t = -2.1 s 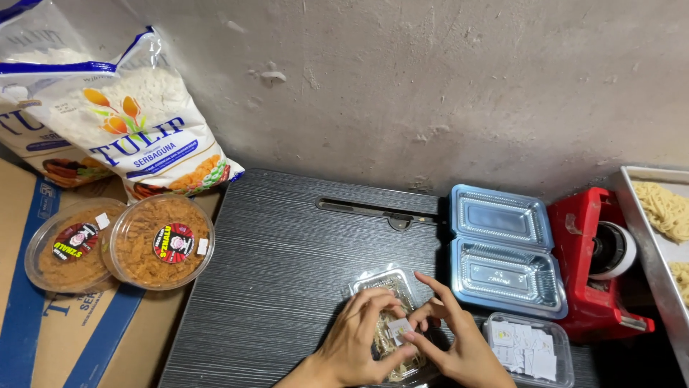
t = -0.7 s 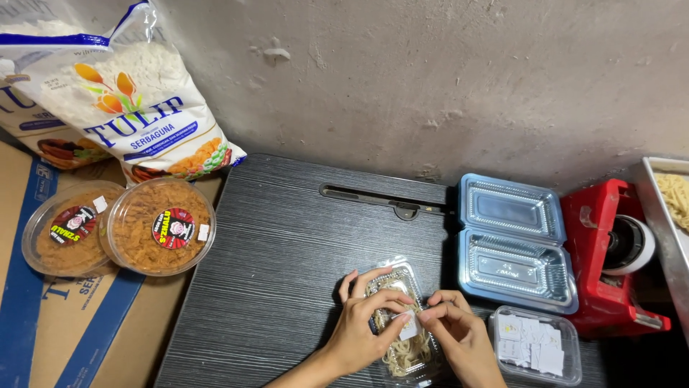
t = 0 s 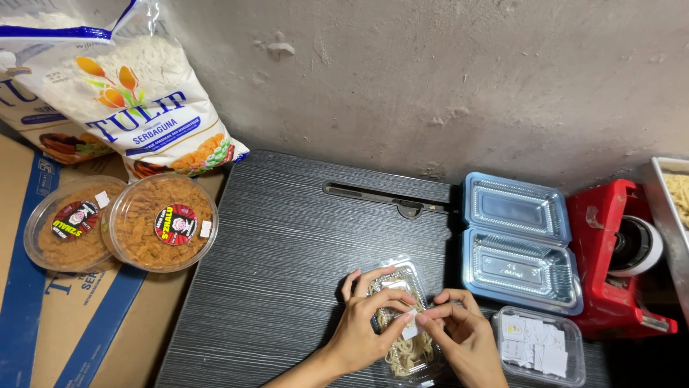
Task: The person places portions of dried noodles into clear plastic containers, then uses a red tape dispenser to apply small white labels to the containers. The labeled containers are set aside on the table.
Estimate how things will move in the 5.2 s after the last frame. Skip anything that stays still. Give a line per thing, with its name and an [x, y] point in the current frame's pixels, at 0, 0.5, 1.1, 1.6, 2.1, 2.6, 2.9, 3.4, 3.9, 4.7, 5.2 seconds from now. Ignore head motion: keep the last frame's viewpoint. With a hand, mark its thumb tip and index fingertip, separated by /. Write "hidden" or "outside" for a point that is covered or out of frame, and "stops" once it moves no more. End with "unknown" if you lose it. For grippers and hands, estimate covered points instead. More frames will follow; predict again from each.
clear plastic container of noodles: [403, 325] [402, 324] [404, 325] [402, 327] [400, 329] [393, 328] [381, 327] [390, 296] [384, 313] [380, 319] [390, 300]
small white square label: [409, 325] [411, 324] [411, 323] [408, 324] [403, 327] [401, 326] [392, 326] [399, 292] [388, 312] [384, 319] [390, 298]
left hand: [412, 318]/[413, 307] [412, 318]/[411, 311] [413, 320]/[412, 305] [410, 320]/[410, 302] [407, 324]/[408, 297] [381, 264]/[378, 269] [356, 278]/[349, 288] [347, 270]/[340, 289] [336, 241]/[331, 237] [357, 274]/[313, 294] [345, 284]/[342, 288]
right hand: [421, 318]/[419, 319] [418, 334]/[428, 309] [423, 359]/[428, 324] [415, 353]/[421, 316] [432, 322]/[424, 334] [424, 308]/[419, 322] [440, 305]/[425, 302] [445, 313]/[441, 341] [428, 356]/[425, 383] [445, 335]/[433, 363] [447, 316]/[439, 334]

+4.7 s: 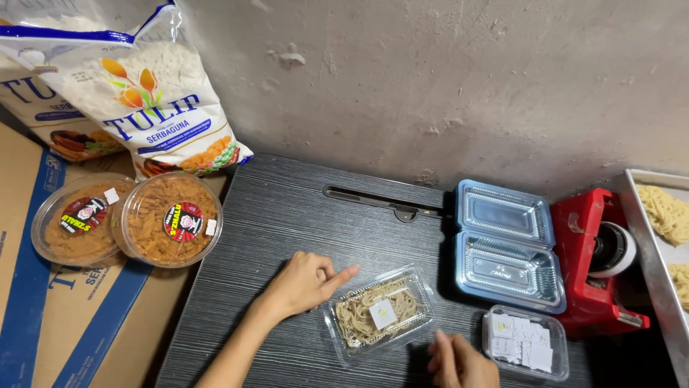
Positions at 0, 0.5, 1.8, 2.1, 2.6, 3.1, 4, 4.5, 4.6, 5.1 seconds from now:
clear plastic container of noodles: [378, 315] [387, 298] [302, 177] [288, 164] stops
small white square label: [382, 314] [387, 296] [300, 172] [285, 159] stops
small clear tub of white labels: [524, 343] [524, 343] [524, 343] [524, 343] [524, 343] [524, 343] [524, 343] [555, 359] [558, 356] [534, 351]
left hand: [357, 271]/[315, 291] [344, 282]/[341, 286] [268, 209]/[272, 197] [256, 196]/[255, 179] [276, 208]/[270, 191] [314, 234]/[319, 228] [479, 304]/[479, 284] [474, 294]/[472, 276] [475, 296]/[473, 275] [475, 300]/[469, 285]
right hand: [438, 331]/[427, 358] [440, 314]/[432, 332] [341, 209]/[353, 191] [331, 193]/[336, 179] [331, 193]/[338, 177] [367, 274]/[360, 269] [461, 317]/[453, 320] [475, 279]/[472, 277] [486, 274]/[484, 275] outside/[508, 366]

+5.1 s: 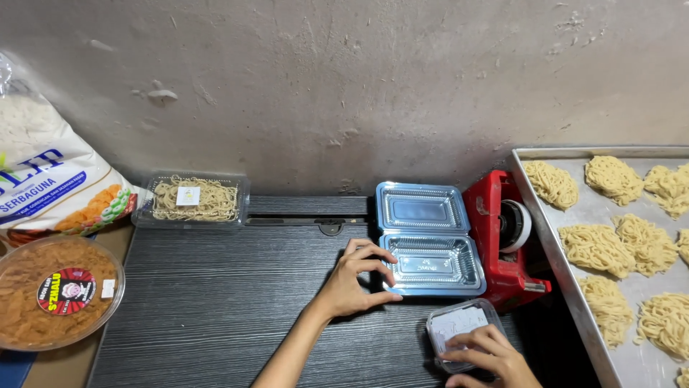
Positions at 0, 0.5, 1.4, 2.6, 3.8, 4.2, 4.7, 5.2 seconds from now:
left hand: [399, 299]/[391, 286] [401, 294]/[393, 280] [397, 288]/[389, 273] [396, 292]/[387, 247] [399, 291]/[393, 279] [396, 288]/[391, 273] [404, 286]/[387, 239] [401, 276]/[387, 222]
right hand: [447, 382]/[441, 356] [408, 310]/[406, 284] [403, 293]/[397, 281] [396, 277]/[399, 277] [471, 293]/[435, 267] [410, 280]/[404, 263] [418, 267]/[416, 269] [403, 267]/[407, 258]

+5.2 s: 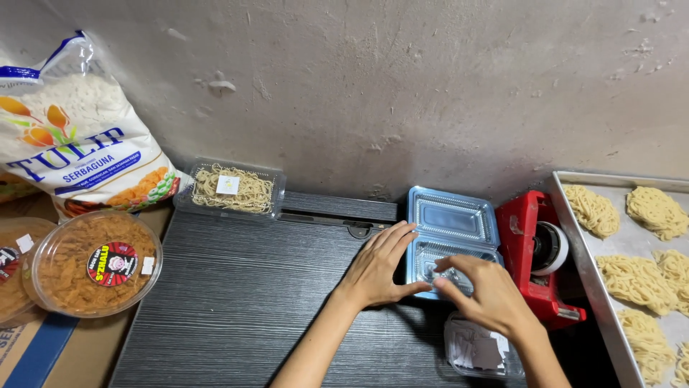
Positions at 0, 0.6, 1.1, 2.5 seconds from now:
empty clear plastic clamshell container: [455, 241] [453, 244] [455, 246] [435, 265]
left hand: [431, 288]/[418, 231] [430, 297]/[414, 237] [429, 297]/[412, 240] [351, 257]/[387, 259]
right hand: [435, 279]/[435, 270] [410, 229]/[420, 228] [409, 240]/[423, 226] [429, 267]/[431, 265]

